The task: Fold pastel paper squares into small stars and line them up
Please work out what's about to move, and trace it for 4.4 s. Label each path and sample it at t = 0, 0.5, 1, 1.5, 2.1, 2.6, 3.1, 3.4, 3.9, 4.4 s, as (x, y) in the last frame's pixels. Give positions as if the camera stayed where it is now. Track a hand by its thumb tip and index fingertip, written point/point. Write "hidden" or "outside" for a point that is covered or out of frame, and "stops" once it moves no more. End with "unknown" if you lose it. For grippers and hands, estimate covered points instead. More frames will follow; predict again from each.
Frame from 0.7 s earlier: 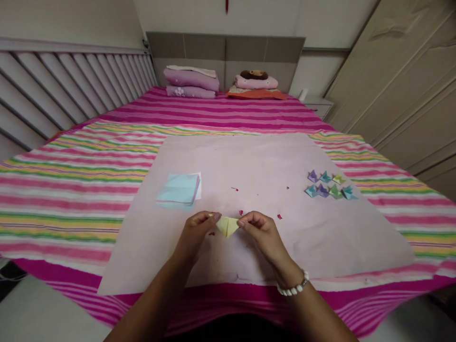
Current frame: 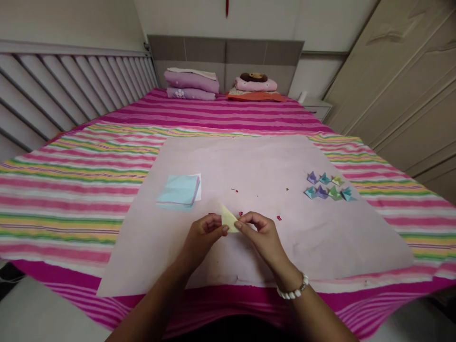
pale yellow origami paper: (229, 220) (236, 231) (237, 230) (234, 226) (234, 226) (230, 225) (231, 224) (235, 226) (233, 229) (230, 221)
left hand: (230, 227)/(228, 225) (228, 228)/(229, 227) (230, 228)/(230, 228) (228, 222)/(230, 223) (232, 226)/(227, 214) (227, 225)/(231, 227) (229, 228)/(231, 229) (230, 230)/(237, 224) (228, 225)/(234, 222) (226, 223)/(231, 220)

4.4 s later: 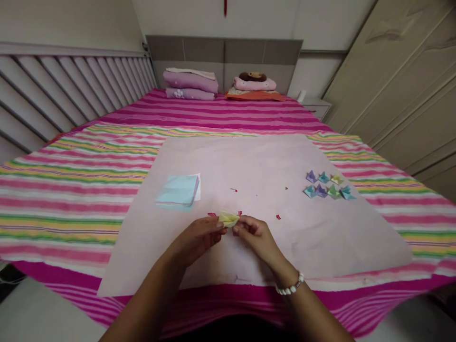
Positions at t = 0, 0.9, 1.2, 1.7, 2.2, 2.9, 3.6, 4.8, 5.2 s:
left hand: (225, 222)/(230, 220) (225, 209)/(226, 226) (226, 220)/(217, 207) (228, 221)/(229, 219) (228, 225)/(231, 221) (228, 225)/(232, 220) (233, 228)/(232, 224) (229, 224)/(229, 226) (232, 225)/(234, 226)
right hand: (233, 228)/(230, 222) (224, 229)/(227, 238) (232, 224)/(232, 234) (229, 228)/(229, 231) (236, 225)/(235, 212) (236, 225)/(235, 222) (234, 226)/(237, 225) (233, 225)/(232, 230) (237, 221)/(240, 224)

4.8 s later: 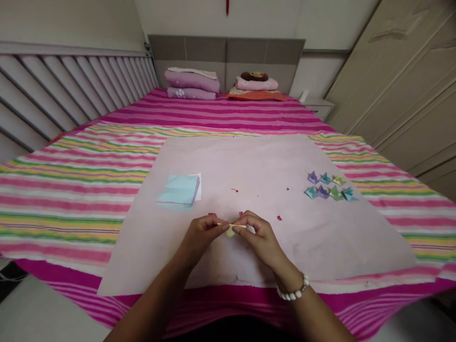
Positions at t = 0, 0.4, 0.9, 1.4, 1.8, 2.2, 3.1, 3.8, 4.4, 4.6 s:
pale yellow origami paper: (231, 229) (230, 225) (229, 221) (235, 230) (235, 228) (232, 222) (232, 222) (230, 228) (232, 220) (231, 222)
left hand: (230, 225)/(229, 227) (233, 226)/(235, 227) (232, 226)/(230, 222) (229, 230)/(226, 226) (231, 228)/(229, 225) (234, 224)/(229, 222) (235, 230)/(235, 220) (233, 217)/(232, 225) (230, 223)/(224, 217) (229, 223)/(224, 220)
right hand: (234, 226)/(233, 231) (238, 221)/(241, 225) (234, 224)/(238, 230) (237, 223)/(237, 232) (234, 230)/(235, 225) (233, 226)/(232, 224) (239, 220)/(237, 218) (225, 233)/(227, 239) (228, 227)/(232, 236) (227, 230)/(229, 227)

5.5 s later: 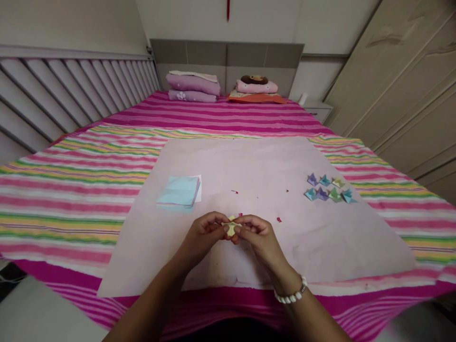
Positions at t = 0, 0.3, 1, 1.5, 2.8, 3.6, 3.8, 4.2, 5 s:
left hand: (231, 227)/(229, 226) (227, 224)/(229, 225) (233, 226)/(228, 230) (230, 229)/(232, 225) (231, 229)/(230, 232) (229, 226)/(228, 231) (228, 227)/(227, 232) (223, 232)/(225, 225) (227, 225)/(226, 223)
right hand: (234, 228)/(234, 223) (236, 228)/(235, 226) (231, 229)/(237, 210) (230, 229)/(242, 227) (234, 227)/(234, 233) (233, 227)/(234, 232) (231, 226)/(237, 235) (232, 223)/(237, 231) (236, 219)/(236, 219)

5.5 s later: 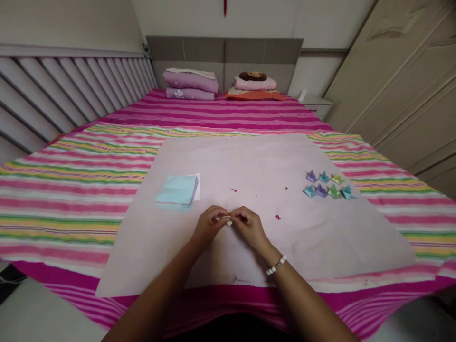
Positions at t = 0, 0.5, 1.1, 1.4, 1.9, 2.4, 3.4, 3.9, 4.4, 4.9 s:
right hand: (232, 217)/(229, 219) (232, 215)/(230, 218) (238, 219)/(237, 218) (237, 219)/(236, 219) (238, 219)/(233, 220) (233, 218)/(231, 221) (235, 221)/(230, 220) (239, 222)/(230, 218) (234, 220)/(227, 220) (233, 220)/(227, 222)

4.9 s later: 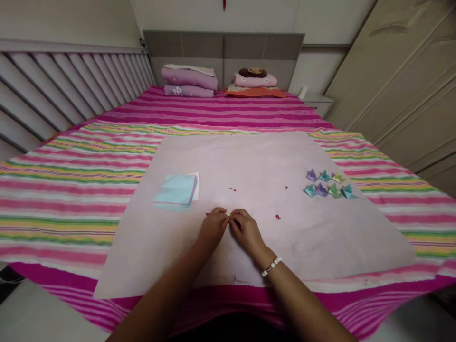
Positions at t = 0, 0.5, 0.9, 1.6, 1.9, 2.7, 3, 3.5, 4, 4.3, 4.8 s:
pale yellow origami paper: (229, 218) (229, 219) (236, 221) (295, 191) (305, 174) (299, 178) stops
left hand: (225, 218)/(231, 221) (225, 217)/(228, 222) (231, 218)/(234, 222) (221, 221)/(222, 217) (218, 224)/(219, 221) (210, 221)/(214, 217) (182, 199)/(185, 196) (187, 203)/(180, 192) (178, 199)/(179, 191) (175, 199)/(180, 194) (188, 204)/(182, 194)
right hand: (232, 220)/(226, 221) (240, 222)/(229, 220) (244, 224)/(242, 230) (307, 200)/(299, 199) (314, 180)/(306, 182) (296, 179)/(296, 174) (243, 203)/(239, 203) (198, 206)/(191, 199) stops

